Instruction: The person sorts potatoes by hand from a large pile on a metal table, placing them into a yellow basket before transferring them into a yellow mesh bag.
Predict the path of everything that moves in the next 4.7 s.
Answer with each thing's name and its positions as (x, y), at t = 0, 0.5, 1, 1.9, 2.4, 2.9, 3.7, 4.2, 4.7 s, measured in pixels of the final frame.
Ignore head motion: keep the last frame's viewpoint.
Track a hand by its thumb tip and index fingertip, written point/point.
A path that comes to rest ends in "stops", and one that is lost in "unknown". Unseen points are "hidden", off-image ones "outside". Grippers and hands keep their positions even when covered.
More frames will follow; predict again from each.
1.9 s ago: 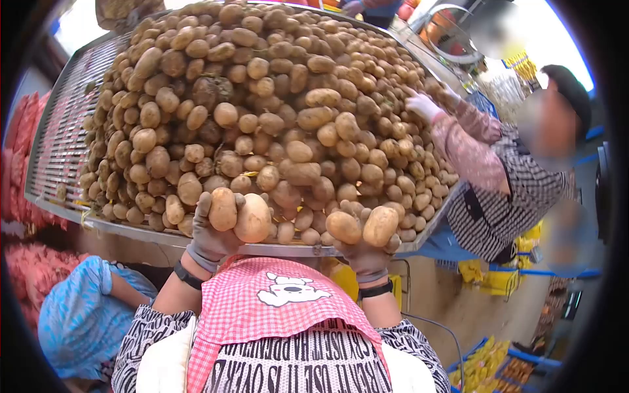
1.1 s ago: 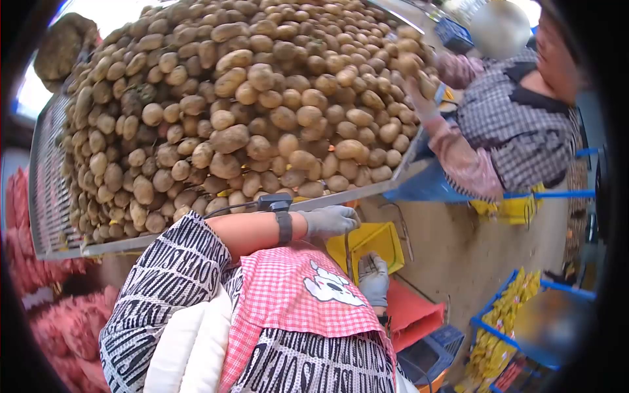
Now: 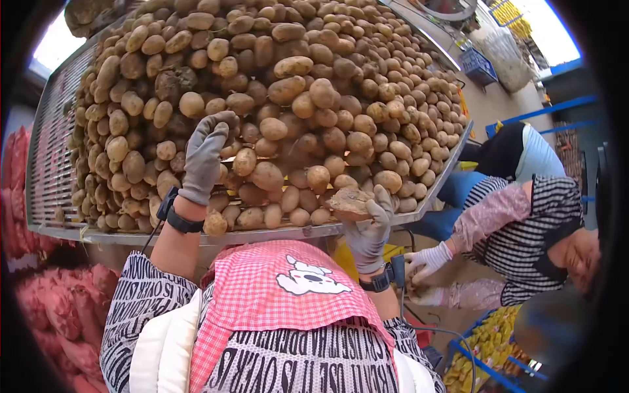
rough damaged potato: (351, 203) (390, 309) (335, 387) hidden hidden hidden hidden hidden hidden
pair of potatoes, one long and one round: (287, 89) (287, 89) (287, 89) (287, 89) (289, 89) (259, 97) (264, 111) (409, 263) hidden
oblong tan potato: (293, 67) (293, 67) (293, 67) (293, 67) (293, 67) (305, 60) (330, 135) (397, 294) hidden
left hand: (222, 125)/(231, 116) (358, 169)/(367, 165) (418, 245)/(420, 245) (302, 155)/(310, 149) (291, 99)/(271, 76) (264, 97)/(269, 88) (199, 112)/(247, 90) (413, 239)/(421, 255) (384, 229)/(396, 222)
right hand: (343, 212)/(368, 203) (377, 311)/(400, 317) (333, 382)/outside (391, 263)/(394, 256) (318, 83)/(320, 64) (296, 70)/(310, 50) (315, 148)/(334, 121) (408, 294)/(403, 287) (409, 270)/(409, 263)

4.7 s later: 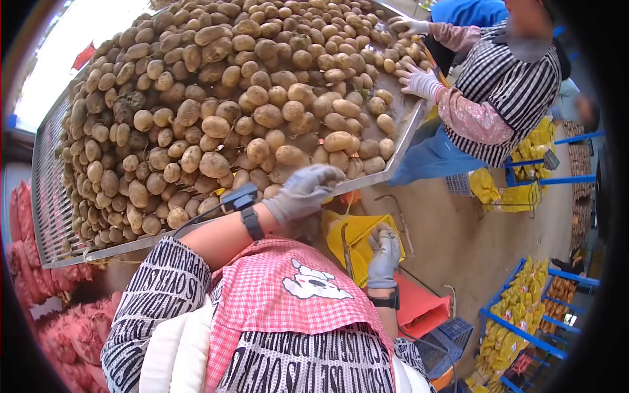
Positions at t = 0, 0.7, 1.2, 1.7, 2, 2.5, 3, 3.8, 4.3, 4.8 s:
handful of large tan potatoes: hidden hidden (172, 173) (205, 152) (223, 142) (251, 127) (366, 259) hidden hidden hidden
pair of round potatoes: hidden hidden (289, 95) (287, 115) (328, 108) (359, 194) (376, 271) hidden hidden hidden
large oval potato: hidden hidden hidden hidden hidden hidden hidden hidden (187, 192) (173, 170)
left hand: (330, 188)/(342, 178) (255, 157)/(261, 128) (161, 165)/(171, 151) (251, 100)/(246, 89) (263, 112)/(255, 108) (260, 107)/(256, 90) (388, 248)/(390, 246) (223, 172)/(221, 153) (193, 197)/(190, 178) (163, 170)/(179, 147)
right hand: (384, 233)/(384, 225) (284, 104)/(291, 82) (275, 74)/(277, 72) (276, 104)/(277, 84) (337, 98)/(327, 93) (374, 184)/(360, 171) (390, 265)/(385, 259) (261, 152)/(259, 140) (233, 127)/(230, 101) (243, 140)/(235, 121)

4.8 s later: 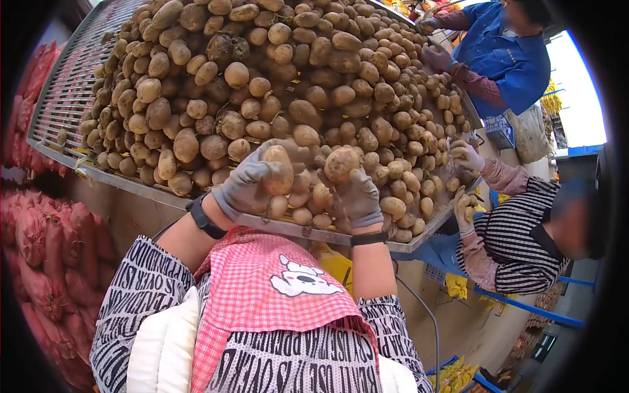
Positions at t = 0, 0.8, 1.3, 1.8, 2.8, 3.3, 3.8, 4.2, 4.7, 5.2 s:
round blemished potato: (342, 164) (321, 209) (326, 212) (363, 282) (296, 383) hidden hidden hidden hidden hidden
pair of reddish and pale potatoes: hidden hidden hidden hidden (372, 286) (285, 218) (271, 201) (260, 187) (255, 191) (385, 298)
oval brown potato: hidden hidden hidden hidden hidden (308, 136) (308, 136) (302, 110) (386, 174) (372, 308)
left hand: (270, 164)/(293, 147) (317, 220)/(307, 199) (283, 249)/(280, 253) (285, 209)/(288, 182) (395, 276)/(384, 285) (298, 205)/(302, 202) (273, 197)/(280, 162) (265, 185)/(275, 160) (245, 164)/(279, 161) (405, 289)/(398, 296)
right hand: (344, 174)/(341, 149) (300, 228)/(327, 191) (315, 221)/(324, 197) (379, 281)/(364, 269) (290, 389)/(294, 382) (370, 280)/(366, 272) (344, 176)/(349, 164) (298, 138)/(303, 118) (402, 175)/(394, 157) (389, 312)/(380, 302)

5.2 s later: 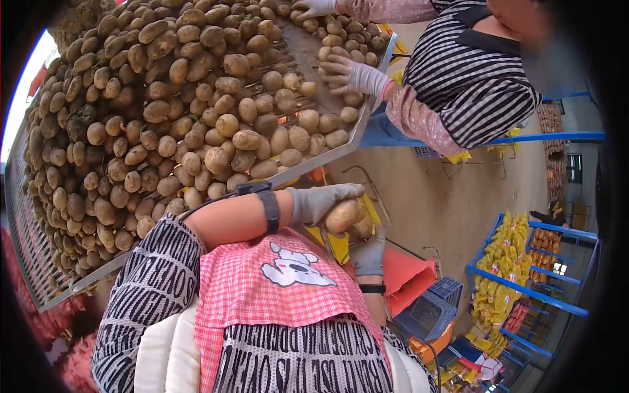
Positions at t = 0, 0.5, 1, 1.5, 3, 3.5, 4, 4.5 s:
handful of small potatoes: hidden hidden hidden hidden hidden (199, 101) (201, 135) (175, 124)
handful of small potatoes: hidden hidden hidden hidden (230, 88) (230, 110) (235, 119) (263, 123)
left hand: (357, 193)/(362, 204) (243, 195)/(247, 186) (162, 223)/(137, 203) (188, 175)/(175, 156) (200, 153)/(203, 128) (207, 117)/(199, 94) (203, 146)/(204, 125) (159, 92)/(182, 94)
right hand: (379, 222)/(364, 218) (304, 185)/(301, 176) (188, 207)/(173, 186) (224, 153)/(219, 138) (223, 86)/(225, 79) (226, 124)/(227, 114) (227, 129)/(236, 116) (286, 97)/(257, 99)

